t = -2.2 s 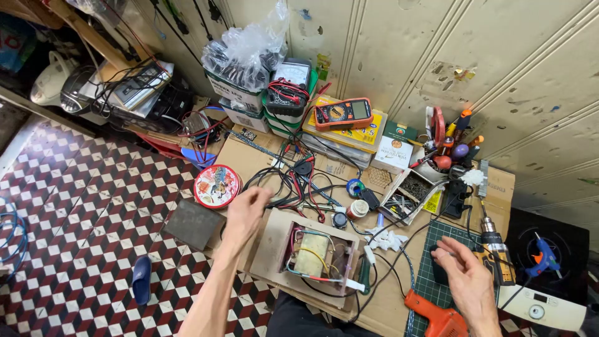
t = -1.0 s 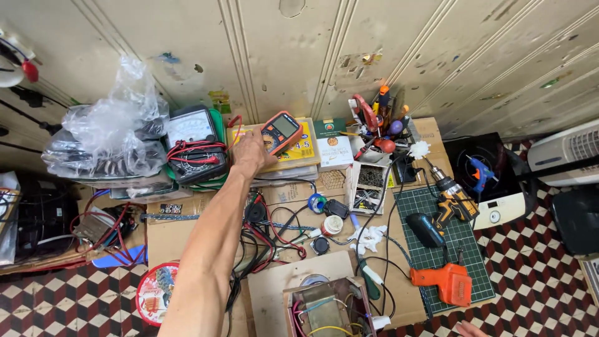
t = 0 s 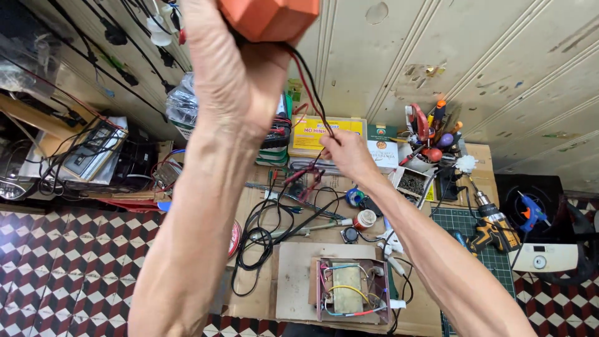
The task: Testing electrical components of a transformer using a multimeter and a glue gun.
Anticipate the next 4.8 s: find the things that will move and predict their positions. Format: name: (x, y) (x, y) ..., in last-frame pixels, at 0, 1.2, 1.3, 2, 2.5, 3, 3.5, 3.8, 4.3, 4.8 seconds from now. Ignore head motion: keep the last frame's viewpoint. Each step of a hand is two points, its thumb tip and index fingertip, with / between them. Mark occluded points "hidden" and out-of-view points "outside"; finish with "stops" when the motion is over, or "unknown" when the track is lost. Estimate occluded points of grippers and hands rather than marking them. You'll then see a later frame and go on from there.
orange digital multimeter: (267, 17) (297, 47) (307, 46) (384, 42) outside outside outside outside outside (598, 312)
red test probe with lead: (304, 175) (439, 83) (440, 75) (492, 25) (475, 297) outside hidden hidden hidden hidden
black test probe with lead: hidden (402, 96) (403, 81) (430, 39) (527, 211) outside hidden hidden hidden hidden
left hand: outside (307, 67)/(312, 48) (320, 74)/(320, 55) (368, 59)/(397, 58) outside outside (565, 280)/(550, 264) (560, 285)/(540, 270) (544, 291)/(519, 273) (529, 295)/(507, 266)
right hand: (323, 142)/(322, 147) (449, 60)/(425, 61) (473, 43)/(445, 44) (464, 15)/outside (521, 222)/(525, 201) outside (597, 335)/(578, 294) outside (593, 322)/outside (553, 310)/(557, 316)

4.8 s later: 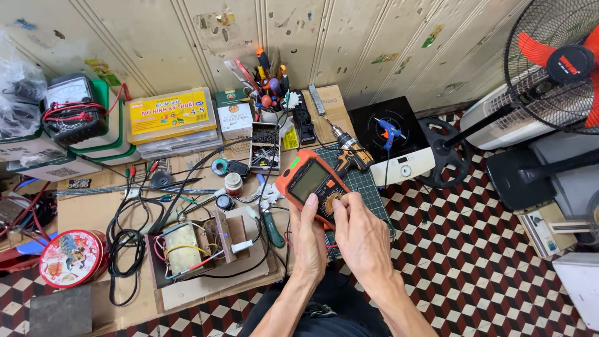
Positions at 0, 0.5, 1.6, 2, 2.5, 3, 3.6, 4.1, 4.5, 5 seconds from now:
orange digital multimeter: (316, 189) (331, 192) (334, 188) (330, 196) (336, 197) (335, 191) (343, 200) (339, 207) (315, 201) (309, 199)
left hand: (311, 199)/(307, 181) (333, 206)/(331, 190) (331, 201)/(329, 198) (330, 214)/(324, 201) (345, 218)/(341, 202) (341, 210)/(353, 202) (332, 208)/(342, 203) (325, 201)/(343, 203) (305, 195)/(310, 201) (315, 217)/(297, 212)
right hand: (336, 204)/(345, 208) (352, 197)/(357, 198) (353, 213)/(355, 202) (351, 210)/(356, 203) (356, 198)/(364, 204) (351, 190)/(359, 198) (409, 213)/(402, 218) (363, 270)/(328, 279) (350, 303)/(346, 301) (334, 292)/(328, 273)

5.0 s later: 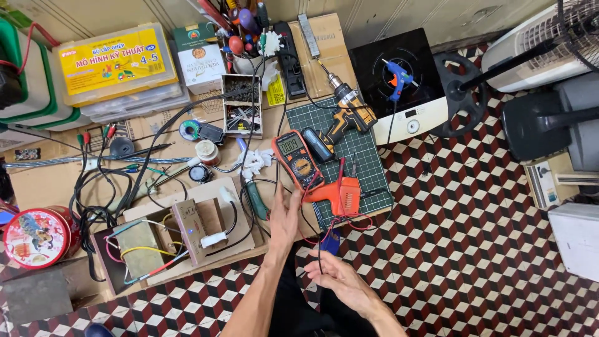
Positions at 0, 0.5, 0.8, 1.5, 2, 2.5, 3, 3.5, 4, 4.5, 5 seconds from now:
red test probe with lead: (342, 170) (342, 170) (342, 170) (351, 187) (359, 200) (322, 214) (343, 251) (327, 223) (305, 218) (288, 232) (287, 238)
black test probe with lead: (373, 193) (373, 193) (373, 193) (377, 189) (380, 186) (326, 208) (326, 229) (317, 202) (311, 205) (295, 220) (294, 226)
white plug socket on black cord: (247, 174) (247, 174) (247, 174) (247, 174) (247, 174) (247, 174) (247, 174) (265, 198) (265, 219) (258, 220) (260, 225)
left hand: (297, 193)/(279, 183) (306, 212)/(314, 209) (295, 219)/(302, 210) (280, 217)/(288, 212) (347, 282)/(342, 239) (252, 226)/(246, 217) (228, 207)/(229, 196) (238, 222)/(247, 214) (240, 252)/(248, 239) (234, 253)/(245, 241) (236, 255)/(245, 241)
right hand: (315, 276)/(310, 253) (344, 254)/(339, 282) (383, 217)/(361, 222) unknown

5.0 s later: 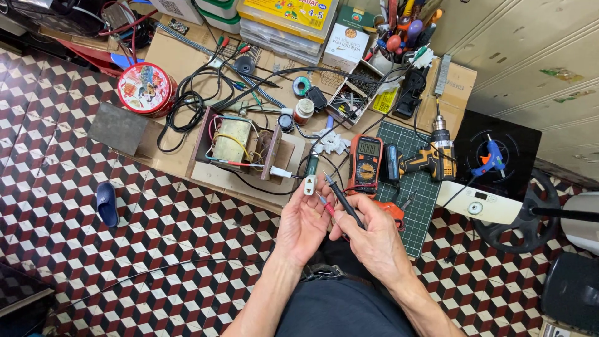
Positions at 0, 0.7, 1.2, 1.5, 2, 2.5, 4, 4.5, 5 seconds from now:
red test probe with lead: (329, 209) (331, 211) (338, 211) (341, 211) (340, 207) (343, 208) (349, 214) (351, 219) (352, 221)
black test probe with lead: (344, 202) (346, 205) (352, 209) (354, 208) (349, 202) (360, 200) (353, 199) stops
white plug socket on black cord: (310, 185) (316, 191) (327, 192) (329, 191) (329, 188) stops
left hand: (303, 183)/(317, 178) (306, 186)/(321, 181) (317, 190)/(327, 182) (325, 193)/(331, 183) (323, 187)/(336, 197) (320, 184)/(338, 190) (322, 187)/(336, 185) (319, 186)/(334, 188) (317, 184)/(335, 191)
right hand: (338, 213)/(336, 214) (340, 216)/(337, 214) (344, 216)/(345, 218) (347, 214)/(347, 215) (344, 209)/(345, 210) (351, 203)/(352, 201) (356, 203)/(352, 200) stops

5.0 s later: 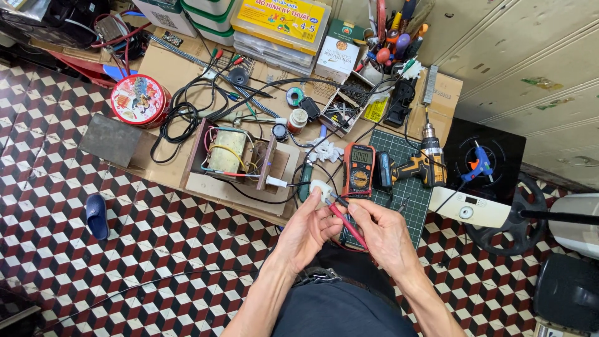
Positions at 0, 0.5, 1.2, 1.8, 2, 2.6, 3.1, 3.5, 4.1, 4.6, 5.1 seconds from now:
red test probe with lead: (348, 226) (341, 227) (320, 229) (327, 229) (329, 229) (331, 233) (327, 236) (320, 234) (314, 240) (319, 235) (312, 238)
black test probe with lead: (349, 206) (352, 206) (402, 207) (340, 211) (337, 210) (339, 206) (340, 209) (340, 202) (340, 198) (342, 196) (347, 189)
white plug socket on black cord: (322, 191) (318, 191) (309, 191) (312, 193) (312, 193) (315, 196) stops
left hand: (314, 190)/(331, 196) (308, 189)/(323, 194) (298, 189)/(314, 194) (300, 191)/(315, 197) (301, 192)/(316, 199) (304, 195)/(319, 203) (303, 198)/(316, 205) (302, 197)/(315, 202) (299, 195)/(313, 202) (302, 194)/(323, 201) (306, 192)/(316, 199)
right hand: (353, 208)/(346, 202) (350, 204)/(348, 195) (382, 200)/(388, 182) (334, 218)/(337, 201) (328, 218)/(331, 200) (333, 217)/(334, 205) (331, 221)/(331, 208) (336, 210)/(335, 199) (334, 204)/(334, 196) (337, 200)/(337, 192) (330, 194)/(325, 187)

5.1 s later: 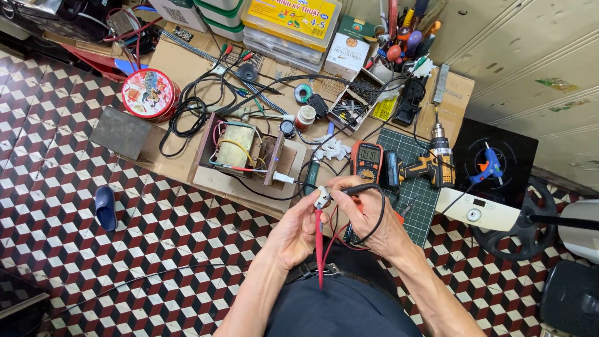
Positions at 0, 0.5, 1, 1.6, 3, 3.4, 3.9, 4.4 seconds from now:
red test probe with lead: (319, 237) (315, 236) (325, 243) (304, 280) (298, 212) (284, 194) (289, 193) (303, 204)
black test probe with lead: (356, 189) (357, 174) (363, 169) (367, 164) (374, 170) (370, 174) stops
white plug socket on black cord: (322, 198) (319, 197) (321, 184) stops
left hand: (314, 191)/(324, 198) (311, 190)/(319, 199) (314, 214)/(324, 214) (301, 260)/(318, 262) (297, 217)/(296, 203) (267, 191)/(284, 185) (306, 193)/(302, 183) (316, 197)/(313, 187)
right hand: (338, 193)/(334, 187) (331, 187)/(319, 186) (335, 176)/(324, 175) (342, 169)/(325, 173) (345, 173)/(328, 173) (343, 175)/(329, 174) (343, 175)/(329, 173) (338, 178)/(328, 174)

